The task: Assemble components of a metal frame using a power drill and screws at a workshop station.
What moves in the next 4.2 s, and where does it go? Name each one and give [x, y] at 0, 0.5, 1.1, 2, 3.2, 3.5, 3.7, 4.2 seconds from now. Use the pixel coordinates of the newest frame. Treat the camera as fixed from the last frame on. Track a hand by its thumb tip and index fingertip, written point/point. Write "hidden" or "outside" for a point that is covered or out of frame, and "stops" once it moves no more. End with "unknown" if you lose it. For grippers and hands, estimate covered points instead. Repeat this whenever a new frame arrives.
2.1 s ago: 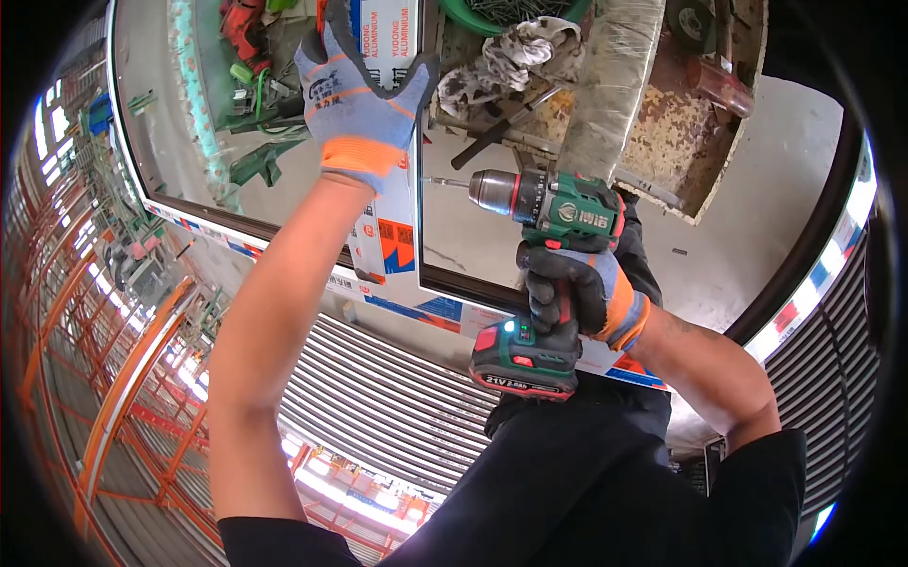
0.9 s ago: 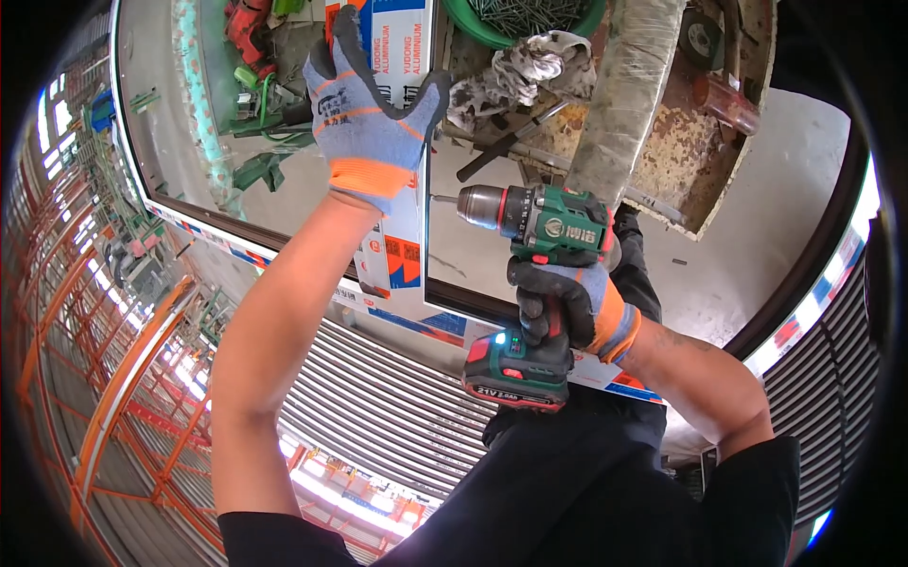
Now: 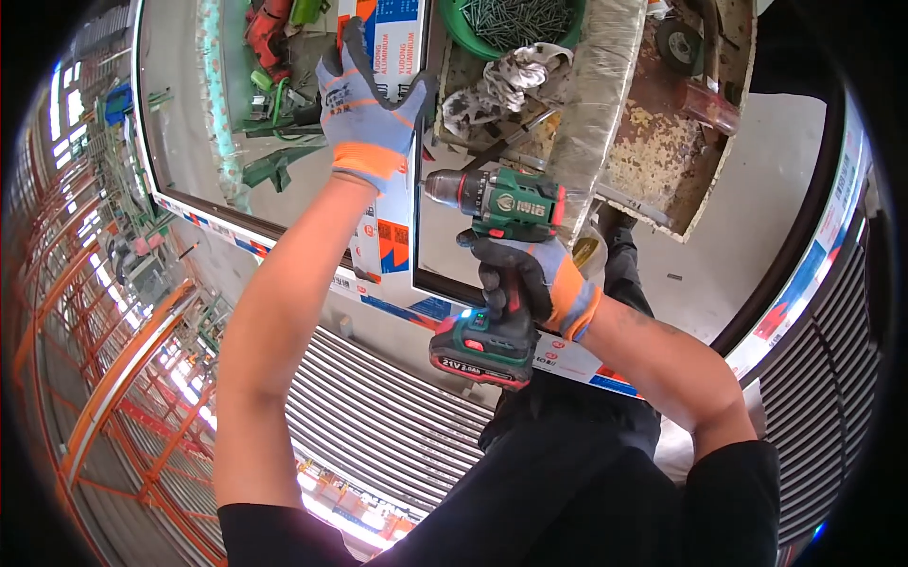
green cordless drill: [502, 255] [523, 263] [728, 402] [724, 395] [672, 440] [660, 442] [637, 481] [626, 464]
steel screwdriver bit: hidden hidden hidden hidden [598, 490] [602, 486] [586, 506] [583, 455]
left hand: [420, 88]/[348, 35] [425, 75]/[351, 28] [476, 18]/outside [505, 189]/[493, 170] [603, 519]/[626, 480] [597, 515]/[645, 484] [585, 533]/[643, 517] [585, 497]/[619, 465]
right hand: [481, 244]/[469, 240] [503, 247]/[491, 239] [725, 402]/[728, 390] [724, 391]/[725, 371] [631, 437]/[653, 416] [621, 436]/[641, 409] [594, 460]/[616, 435] [594, 440]/[609, 416]

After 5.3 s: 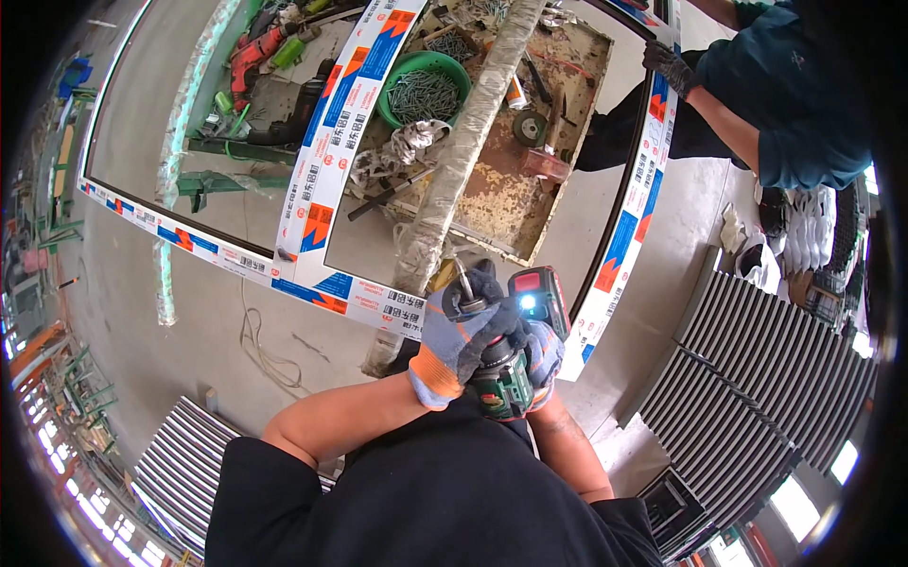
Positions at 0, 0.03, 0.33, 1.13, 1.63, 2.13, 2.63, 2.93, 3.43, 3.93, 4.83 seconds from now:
green cordless drill: [508, 352] [508, 352] [507, 350] [576, 360] [595, 396] [597, 389] [595, 401] [595, 399] [597, 407] [588, 397] [676, 370]
steel screwdriver bit: [463, 278] [464, 278] [462, 275] [554, 288] [600, 331] [605, 323] [613, 343] [613, 337] [630, 354] [599, 336] [647, 333]
left hand: [516, 311]/[499, 303] [515, 310]/[499, 302] [510, 308]/[494, 304] [430, 126]/[421, 123] [437, 116]/[422, 111] [421, 109]/[401, 103] [428, 101]/[417, 99] [418, 94]/[409, 91] [422, 89]/[422, 86] [415, 80]/[407, 69] [633, 429]/[643, 417]
right hand: [489, 353]/[504, 324] [490, 352]/[505, 324] [486, 353]/[503, 325] [543, 362]/[581, 327] [573, 388]/[583, 382] [577, 391]/[590, 375] [571, 398]/[592, 379] [575, 392]/[589, 378] [584, 402]/[606, 391] [567, 384]/[575, 372] [648, 397]/[655, 378]

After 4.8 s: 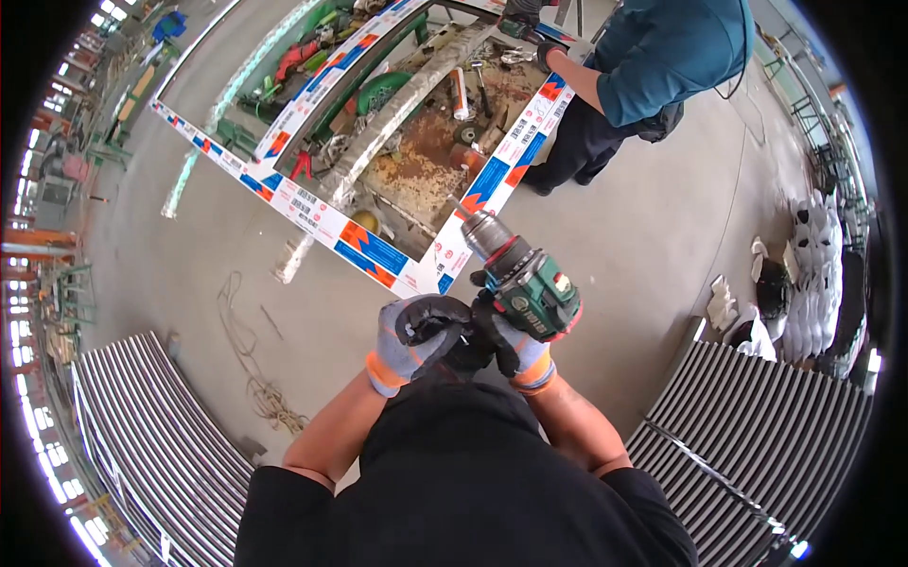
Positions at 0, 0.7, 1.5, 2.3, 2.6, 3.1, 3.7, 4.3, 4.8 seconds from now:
green cordless drill: [522, 283] [557, 255] [538, 260] [470, 213] [451, 192] [422, 152] [418, 161] [406, 177] [406, 184]
steel screwdriver bit: [458, 207] [490, 206] [461, 275] [412, 265] [403, 254] [371, 195] [378, 200] [369, 219] [365, 226]
long silver screw: [463, 339] hidden hidden [362, 292] [359, 272] [351, 211] [360, 215] [355, 229] [353, 234]
left hand: [446, 329]/[454, 308] [522, 305]/[525, 271] [428, 309]/[436, 311] [363, 280]/[383, 278] [356, 260]/[380, 255] [363, 215]/[368, 214] [319, 208]/[309, 197] [321, 217]/[316, 208] [319, 218]/[315, 210]
right hand: [484, 312]/[489, 284] [539, 285]/[536, 265] [548, 277]/[525, 265] [487, 228]/[467, 227] [461, 201]/[430, 200] [433, 164]/[416, 167] [429, 171]/[410, 165] [416, 186]/[394, 181] [418, 190]/[394, 188]

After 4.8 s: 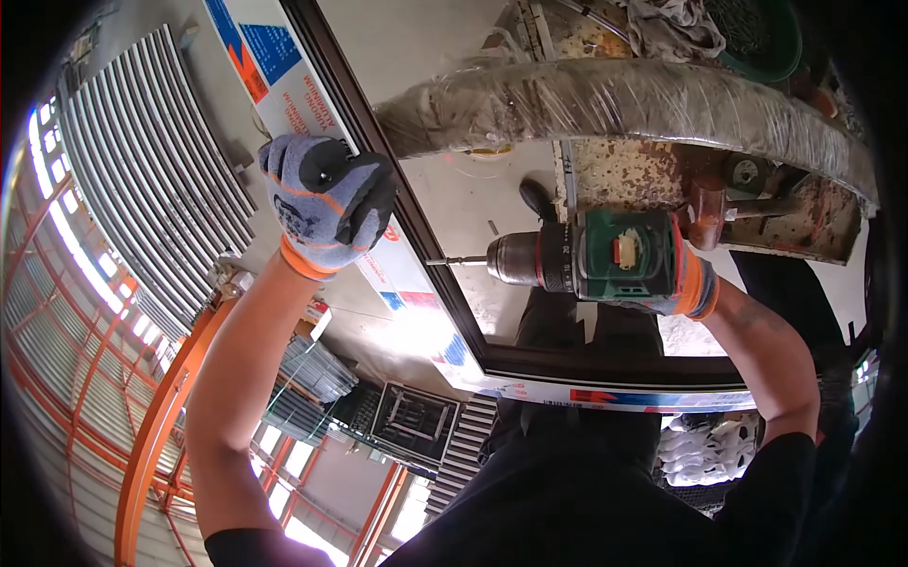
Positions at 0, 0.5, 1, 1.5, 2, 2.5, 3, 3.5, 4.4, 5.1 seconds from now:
green cordless drill: [599, 258] [598, 266] [601, 270] [598, 272] [588, 267] [583, 262] [554, 256] [553, 250] [656, 429] [536, 483]
steel screwdriver bit: [467, 261] [468, 264] [477, 266] [478, 268] [468, 268] [466, 266] [456, 265] [461, 255] [602, 320] [481, 405]
left hand: [380, 194]/[379, 165] [379, 197]/[379, 175] [385, 202]/[385, 177] [389, 203]/[384, 177] [383, 196]/[382, 174] [395, 199]/[385, 180] [401, 205]/[386, 185] [405, 192]/[392, 171] [416, 337]/[397, 317] [391, 419]/[414, 414]
right hand: [597, 286]/[573, 252] [596, 291]/[579, 264] [604, 273]/[583, 256] [595, 287]/[585, 264] [588, 287]/[569, 254] [579, 272]/[566, 250] [559, 262]/[540, 238] [552, 280]/[528, 236] [649, 426]/[658, 426] [539, 476]/[523, 476]

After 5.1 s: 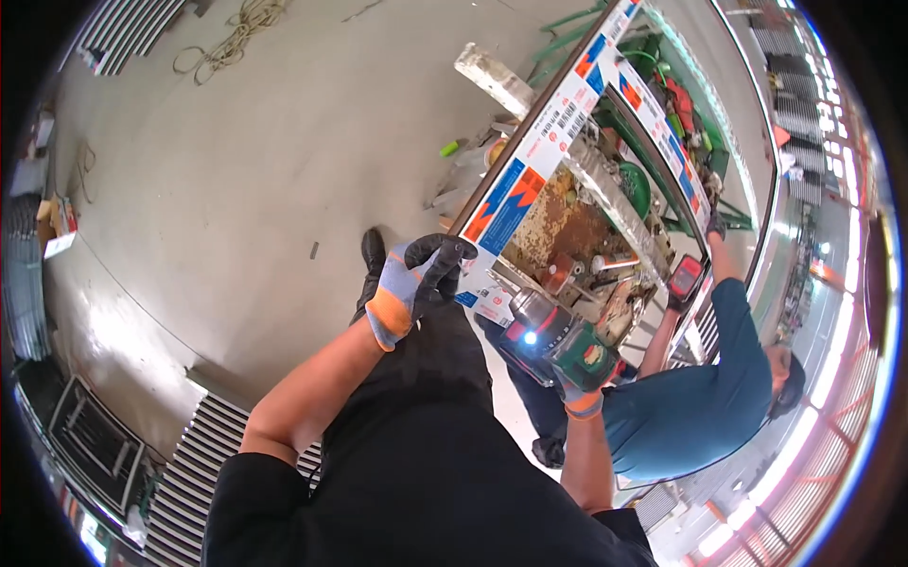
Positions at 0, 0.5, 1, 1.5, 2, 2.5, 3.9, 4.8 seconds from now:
green cordless drill: [559, 344] [573, 357] [598, 351] [614, 238] [584, 233] [584, 244] [575, 245] [575, 245]
steel screwdriver bit: [502, 282] [524, 302] [536, 314] [568, 267] [546, 273] [549, 285] stops
long silver screw: hidden [519, 282] [530, 306] [541, 278] [522, 287] [531, 297] [540, 300] [539, 299]
left hand: [460, 247]/[472, 257] [506, 259]/[518, 272] [528, 301]/[532, 299] [526, 265]/[523, 262] [509, 283]/[502, 278] [522, 300]/[511, 292] [584, 222]/[578, 219] [582, 226]/[577, 222]
right hand: [546, 351]/[547, 340] [557, 367]/[559, 356] [585, 369]/[607, 339] [612, 255]/[634, 230] [583, 259]/[599, 215] [586, 266]/[598, 230] [581, 260]/[590, 234] [582, 258]/[589, 232]

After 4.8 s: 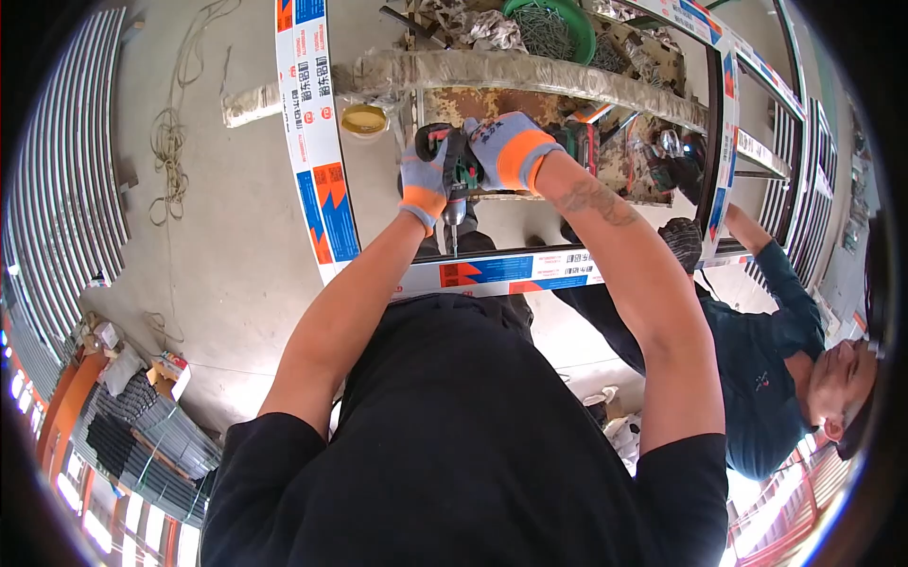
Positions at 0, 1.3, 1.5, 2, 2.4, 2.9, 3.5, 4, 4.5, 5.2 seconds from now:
green cordless drill: [468, 162] [479, 175] [491, 170] [498, 168] [489, 165] [478, 175] [467, 191] [493, 189] [487, 126] [455, 182]
aluminium window frame with printed film: [660, 7] [660, 7] [660, 7] [660, 7] [660, 7] [660, 7] [660, 7] [660, 7] [660, 7] [486, 28]
steel screwdriver bit: [454, 237] [460, 239] [463, 235] [478, 232] [486, 228] [482, 238] [475, 248] [471, 236] hidden hidden
long silver screw: [455, 252] [459, 251] [461, 248] [477, 247] [485, 243] hidden hidden hidden hidden hidden
left hand: [456, 138]/[456, 133] [418, 255]/[410, 230] [417, 275]/[408, 250] [423, 279]/[412, 258] [431, 281]/[417, 259] [430, 280]/[416, 259] [428, 277]/[414, 260] [427, 281]/[416, 265] [428, 278]/[417, 262] [432, 256]/[426, 242]
right hand: [487, 170]/[482, 131] [494, 194]/[497, 144] [498, 184]/[500, 148] [511, 173]/[486, 173] [514, 171]/[481, 168] [500, 186]/[473, 181] [490, 193]/[466, 203] [510, 197]/[485, 192] [491, 135]/[477, 117] [462, 217]/[460, 198]

